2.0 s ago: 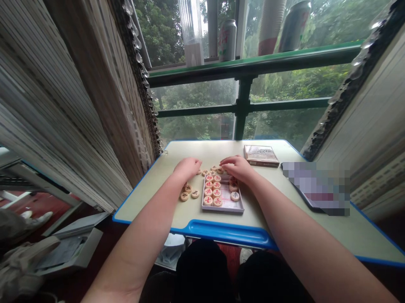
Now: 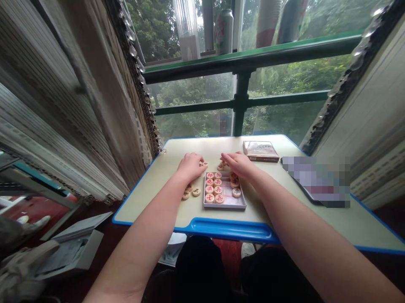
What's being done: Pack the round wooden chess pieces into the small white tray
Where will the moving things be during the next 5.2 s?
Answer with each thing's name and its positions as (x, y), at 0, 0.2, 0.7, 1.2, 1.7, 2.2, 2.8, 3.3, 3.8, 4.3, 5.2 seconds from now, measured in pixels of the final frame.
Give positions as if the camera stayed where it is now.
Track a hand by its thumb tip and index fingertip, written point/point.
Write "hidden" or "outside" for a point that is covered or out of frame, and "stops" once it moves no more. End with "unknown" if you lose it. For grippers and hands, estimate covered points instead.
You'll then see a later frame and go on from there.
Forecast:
round wooden chess piece: (220, 167) (220, 167) (220, 167) (220, 167) (224, 169) (223, 167) (222, 163) (223, 161) (224, 163) (238, 187) (235, 191)
left hand: (207, 165)/(203, 162) (206, 166)/(204, 162) (199, 165)/(203, 162) (195, 165)/(201, 163) (202, 165)/(204, 166) (203, 164)/(198, 168) (206, 168)/(205, 168) (207, 166)/(203, 163) (210, 165)/(205, 160) stops
right hand: (221, 154)/(220, 162) (223, 153)/(222, 163) (230, 163)/(228, 161) (223, 167)/(223, 166) (222, 169)/(225, 168) (220, 170)/(225, 167) (219, 164)/(223, 163) (223, 161)/(220, 159) (225, 167)/(221, 160) (239, 193)/(235, 186) (235, 195)/(237, 195)

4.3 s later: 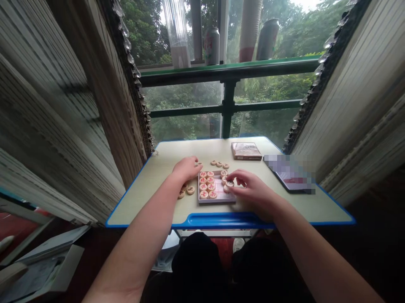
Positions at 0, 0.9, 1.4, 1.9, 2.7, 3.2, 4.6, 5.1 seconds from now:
round wooden chess piece: hidden hidden hidden hidden (197, 168) (195, 167) (228, 189) (229, 189)
left hand: (202, 165)/(197, 162) (203, 166)/(199, 165) (202, 165)/(199, 166) (196, 171)/(199, 168) (196, 167)/(198, 169) (197, 166)/(196, 166) (234, 197)/(225, 194) (235, 198)/(230, 193)
right hand: (229, 187)/(225, 182) (226, 189)/(227, 190) (227, 189)/(228, 190) (233, 179)/(234, 184) (232, 180)/(230, 178) (231, 181)/(230, 184) (242, 172)/(240, 177) (241, 172)/(239, 177)

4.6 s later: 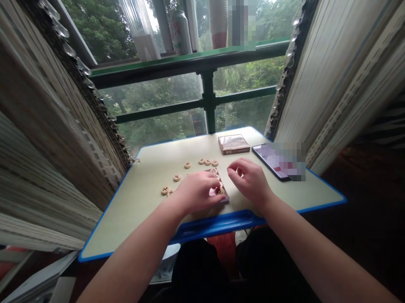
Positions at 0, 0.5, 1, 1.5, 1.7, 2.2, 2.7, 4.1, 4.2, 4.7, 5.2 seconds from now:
round wooden chess piece: hidden hidden hidden hidden hidden hidden hidden hidden hidden (165, 190) (166, 181)
left hand: (226, 197)/(217, 194) (227, 197)/(221, 193) (215, 192)/(217, 197) (218, 196)/(213, 201) (217, 194)/(214, 199) (217, 194)/(216, 199) (213, 191)/(210, 196) (183, 167)/(188, 165) (182, 168)/(187, 166) (175, 171)/(180, 164) (164, 193)/(171, 184)
right hand: (231, 168)/(229, 173) (230, 168)/(229, 174) (231, 169)/(230, 174) (230, 169)/(229, 174) (230, 170)/(229, 174) (229, 170)/(228, 174) (228, 171)/(227, 175) (220, 162)/(210, 159) (219, 162)/(211, 161) (214, 163)/(212, 163) (213, 162)/(207, 159)

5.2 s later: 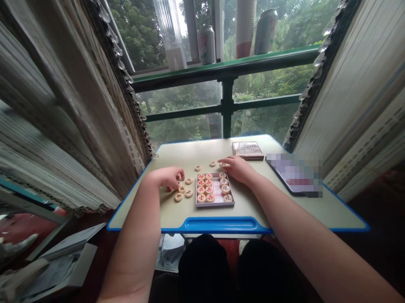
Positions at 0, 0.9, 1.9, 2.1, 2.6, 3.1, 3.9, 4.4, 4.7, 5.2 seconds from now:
round wooden chess piece: (223, 165) (225, 190) (227, 196) stops
round wooden chess piece: (179, 178) (206, 170) (194, 167) (191, 165) (190, 166) (189, 166) (190, 164) (196, 163) (205, 164) (209, 170)
left hand: (177, 189)/(183, 182) (210, 177)/(211, 172) (197, 169)/(196, 167) (195, 167)/(194, 166) (194, 169)/(193, 168) (192, 170)/(191, 168) (191, 168)/(192, 166) (199, 166)/(203, 161) (214, 170)/(215, 161) (216, 174)/(219, 164)
right hand: (224, 167)/(218, 164) (230, 195)/(224, 190) (232, 201)/(225, 200) (233, 201)/(225, 200) (233, 200)/(226, 199) (232, 200)/(225, 195) (230, 197)/(224, 195) (228, 168)/(234, 174) (228, 168)/(231, 174) (227, 170)/(229, 175)

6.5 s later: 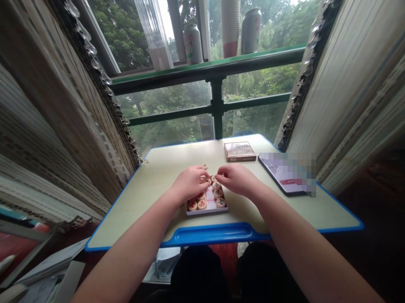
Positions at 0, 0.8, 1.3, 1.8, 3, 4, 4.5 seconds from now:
left hand: (211, 182)/(210, 180) (210, 182)/(207, 186) (211, 180)/(207, 184) (210, 181)/(208, 184) (186, 172)/(194, 170) (182, 178)/(184, 174) (184, 181)/(180, 179)
right hand: (217, 175)/(218, 179) (215, 176)/(218, 180) (221, 161)/(223, 168) (222, 164)/(223, 169) (219, 171)/(219, 169) (220, 173)/(223, 171) (219, 173)/(222, 171)

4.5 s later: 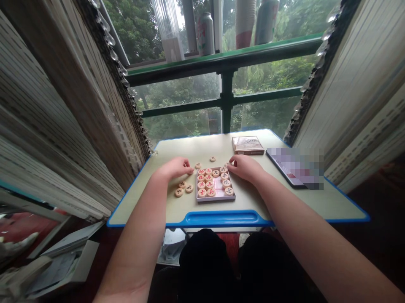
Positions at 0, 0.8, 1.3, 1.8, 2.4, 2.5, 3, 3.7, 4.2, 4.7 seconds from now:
round wooden chess piece: (190, 172) (212, 167) (213, 169) (212, 168) (208, 172) (208, 172) (208, 172) hidden hidden hidden
left hand: (194, 171)/(190, 170) (222, 169)/(213, 168) (217, 171)/(215, 168) (219, 171)/(215, 169) (192, 176)/(195, 170) (193, 188)/(195, 180) (197, 180)/(199, 172) (219, 177)/(220, 179) (221, 180)/(216, 182) (221, 181)/(214, 183)

